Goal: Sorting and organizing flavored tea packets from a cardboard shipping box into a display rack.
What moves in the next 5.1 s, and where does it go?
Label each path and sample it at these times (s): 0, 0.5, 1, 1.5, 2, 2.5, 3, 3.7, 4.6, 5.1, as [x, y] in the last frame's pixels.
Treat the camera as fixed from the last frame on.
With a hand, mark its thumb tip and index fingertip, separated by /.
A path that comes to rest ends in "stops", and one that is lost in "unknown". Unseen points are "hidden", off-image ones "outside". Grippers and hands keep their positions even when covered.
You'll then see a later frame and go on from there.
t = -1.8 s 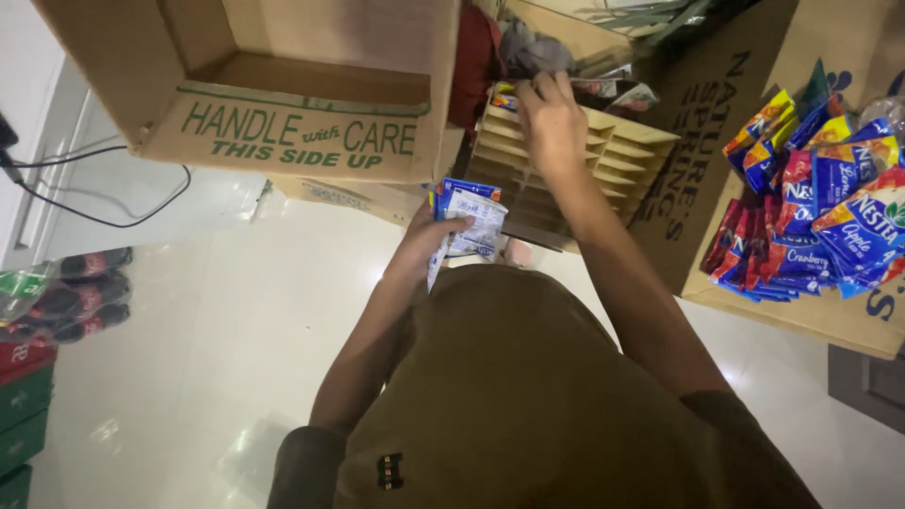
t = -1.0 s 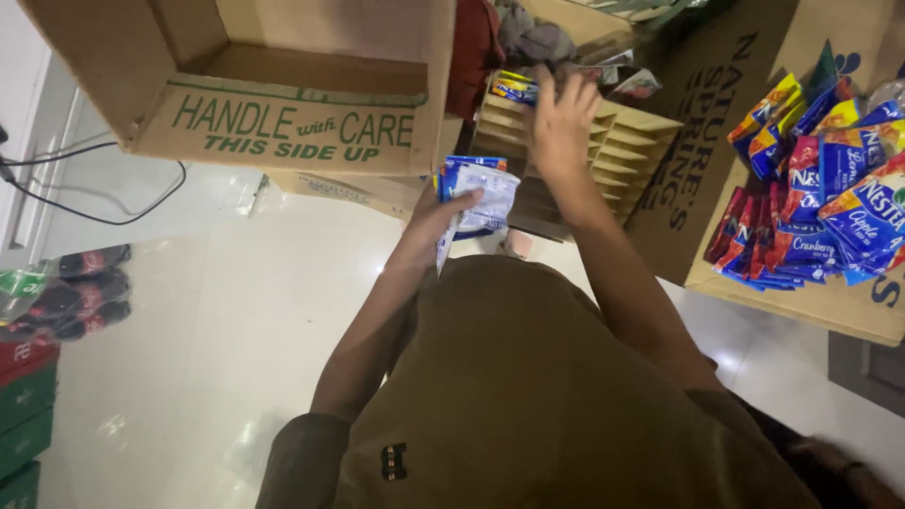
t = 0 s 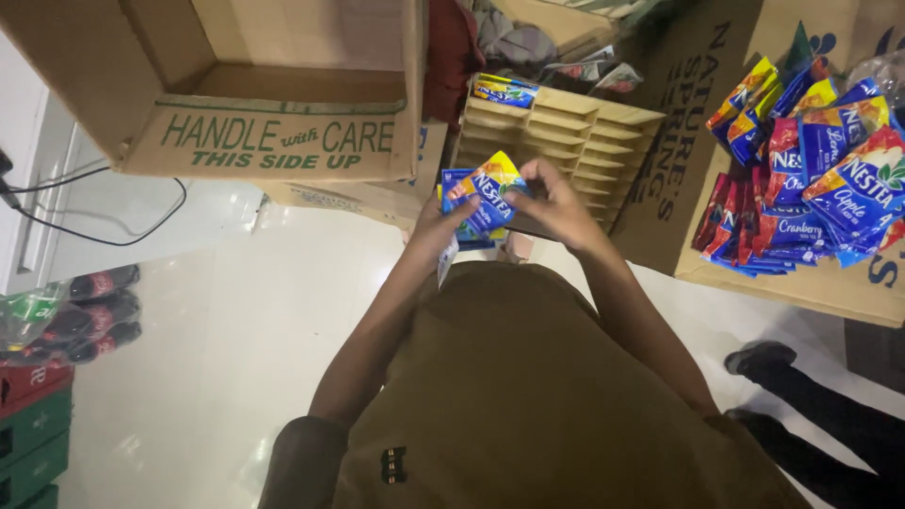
yellow and blue Nestea packet: [488, 194] [503, 125] [512, 108] stops
orange and blue Nestea lemon packet: [458, 191] [451, 203] [455, 200] [462, 174] [512, 118] [486, 121] [491, 118] [522, 126] stops
red and blue Nestea apple packet: hidden hidden hidden [462, 221] [458, 203] [461, 202] [464, 203] [460, 187] [553, 193] [561, 189]
left hand: [470, 196]/[474, 189] [458, 200]/[454, 191] [464, 197]/[459, 183] [466, 199]/[454, 175] [464, 200]/[456, 177] [467, 198]/[458, 182] [470, 199]/[464, 189] [467, 186]/[463, 178] [492, 211]/[493, 193] [460, 205]/[461, 197]
right hand: [512, 194]/[522, 183] [537, 132]/[532, 114] [490, 145]/[495, 123] [482, 202]/[488, 184] [547, 120]/[545, 108] [503, 139]/[490, 106] [509, 132]/[501, 97] [502, 141]/[503, 115] [566, 200]/[575, 185] [580, 194]/[580, 184]

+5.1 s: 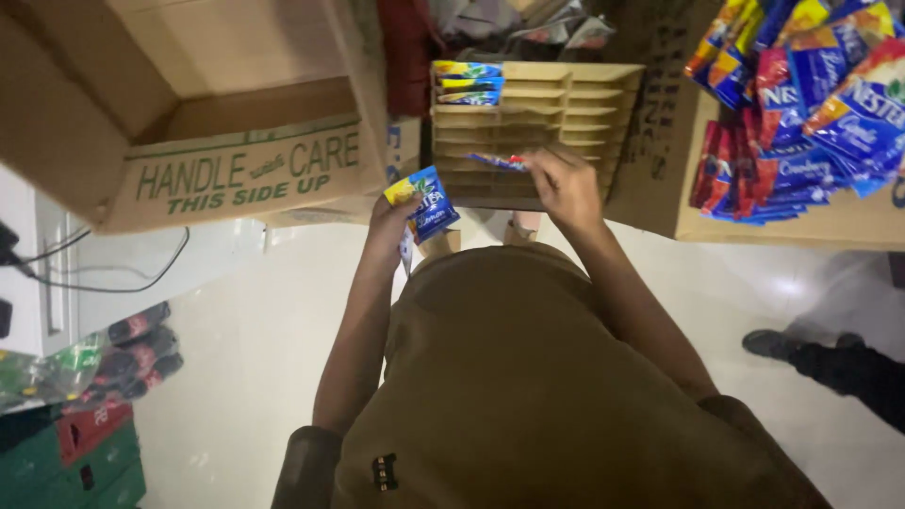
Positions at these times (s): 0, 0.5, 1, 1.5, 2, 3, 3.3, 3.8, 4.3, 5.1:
red and blue Nestea apple packet: [503, 161] [453, 147] [436, 141] [436, 141] [437, 150] [428, 135] [419, 128] hidden hidden [577, 152]
yellow and blue Nestea packet: [423, 202] [427, 208] [430, 192] [490, 134] [453, 130] [466, 123] [436, 107] [418, 114] [423, 128] [423, 128]
orange and blue Nestea lemon packet: [714, 38] [714, 38] [714, 38] [714, 38] [714, 38] [714, 38] [714, 38] [714, 38] [714, 38] [726, 100]
left hand: [419, 195]/[420, 187] [412, 203]/[411, 197] [415, 186]/[417, 182] [434, 168]/[417, 132] [408, 162]/[415, 156] [421, 167]/[418, 139] [420, 171]/[421, 149] [415, 139]/[413, 113] [501, 129]/[500, 105] [692, 136]/[692, 111]
right hand: [528, 163]/[525, 153] [483, 151]/[470, 141] [460, 158]/[454, 139] [484, 145]/[484, 128] [466, 142]/[459, 125] [487, 132]/[478, 112] [452, 110]/[437, 94] [430, 123]/[425, 100] [532, 139]/[537, 114] [764, 158]/[791, 103]

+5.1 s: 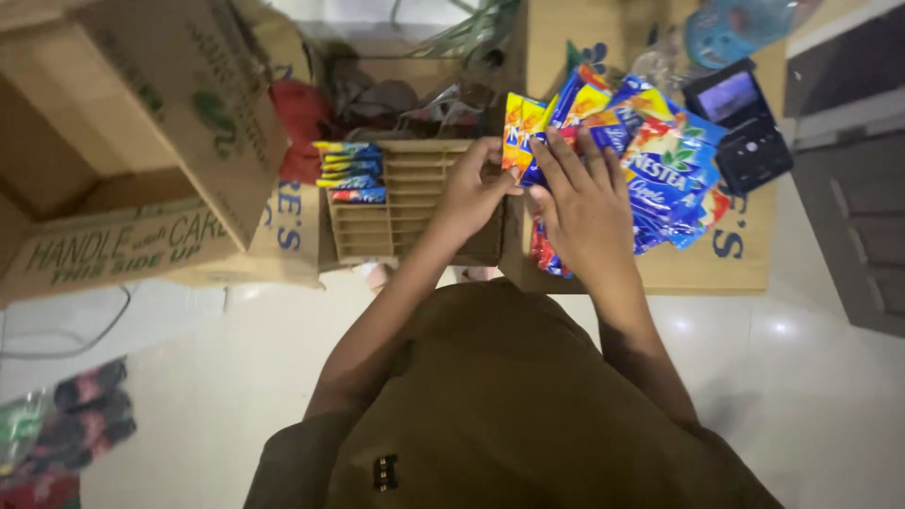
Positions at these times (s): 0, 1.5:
red and blue Nestea apple packet: [358, 195] [335, 268]
orange and blue Nestea lemon packet: [520, 139] [410, 228]
left hand: [513, 170]/[511, 148] [341, 258]/[344, 244]
right hand: [531, 189]/[537, 141] [421, 235]/[414, 219]

